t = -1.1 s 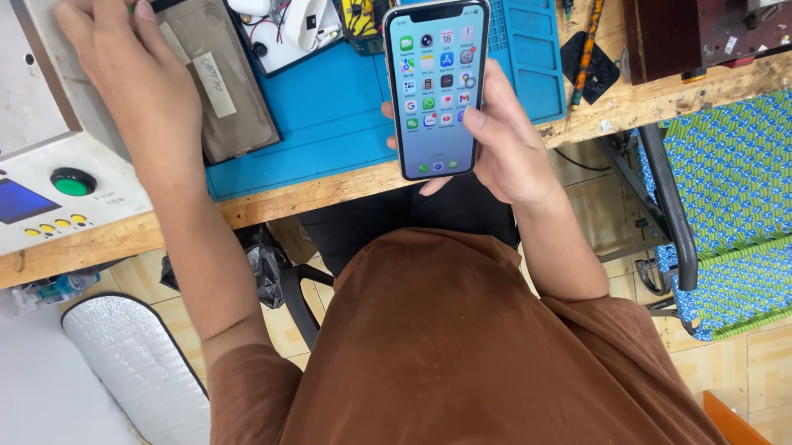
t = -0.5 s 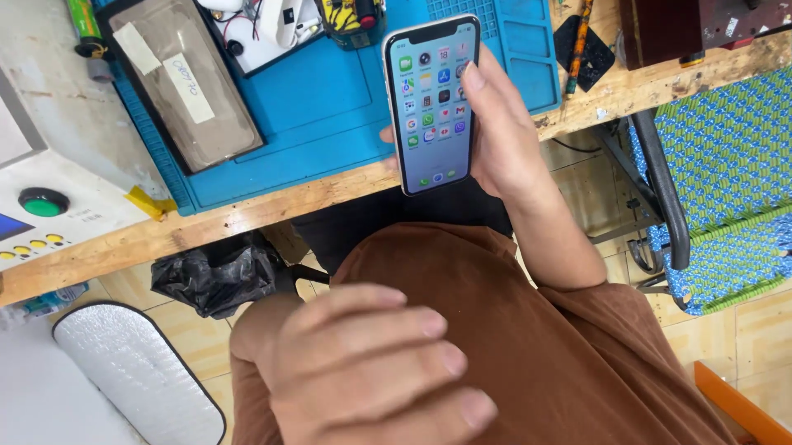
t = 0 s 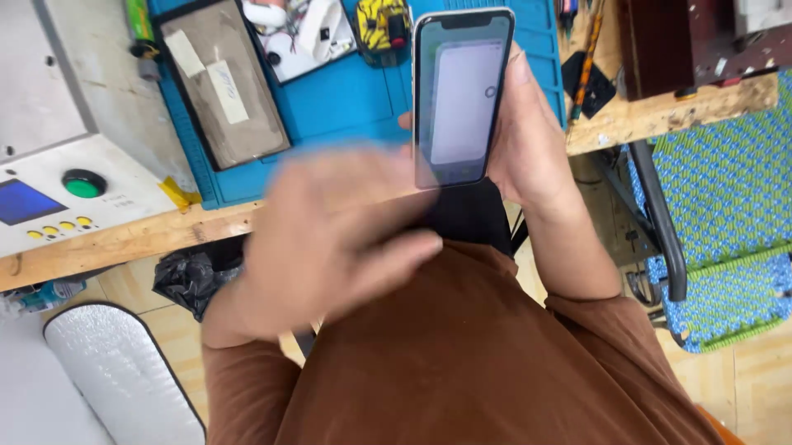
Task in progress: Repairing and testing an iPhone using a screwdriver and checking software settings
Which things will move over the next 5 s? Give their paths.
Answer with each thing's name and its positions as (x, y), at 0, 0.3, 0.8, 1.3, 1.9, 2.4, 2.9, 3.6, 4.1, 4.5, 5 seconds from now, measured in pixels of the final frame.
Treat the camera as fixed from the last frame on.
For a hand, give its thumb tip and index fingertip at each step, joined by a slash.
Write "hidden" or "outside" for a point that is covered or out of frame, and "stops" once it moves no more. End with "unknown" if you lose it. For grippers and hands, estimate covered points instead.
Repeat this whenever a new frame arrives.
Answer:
iPhone with lit screen: (460, 98) outside outside outside outside outside outside stops
left hand: (425, 246)/(379, 259) (412, 150)/outside (379, 100)/outside (382, 103)/outside (383, 104)/outside (382, 96)/outside (382, 101)/outside stops
right hand: (515, 54)/(432, 51) outside outside outside outside (338, 45)/outside (341, 1)/outside outside (339, 11)/outside (341, 4)/outside outside

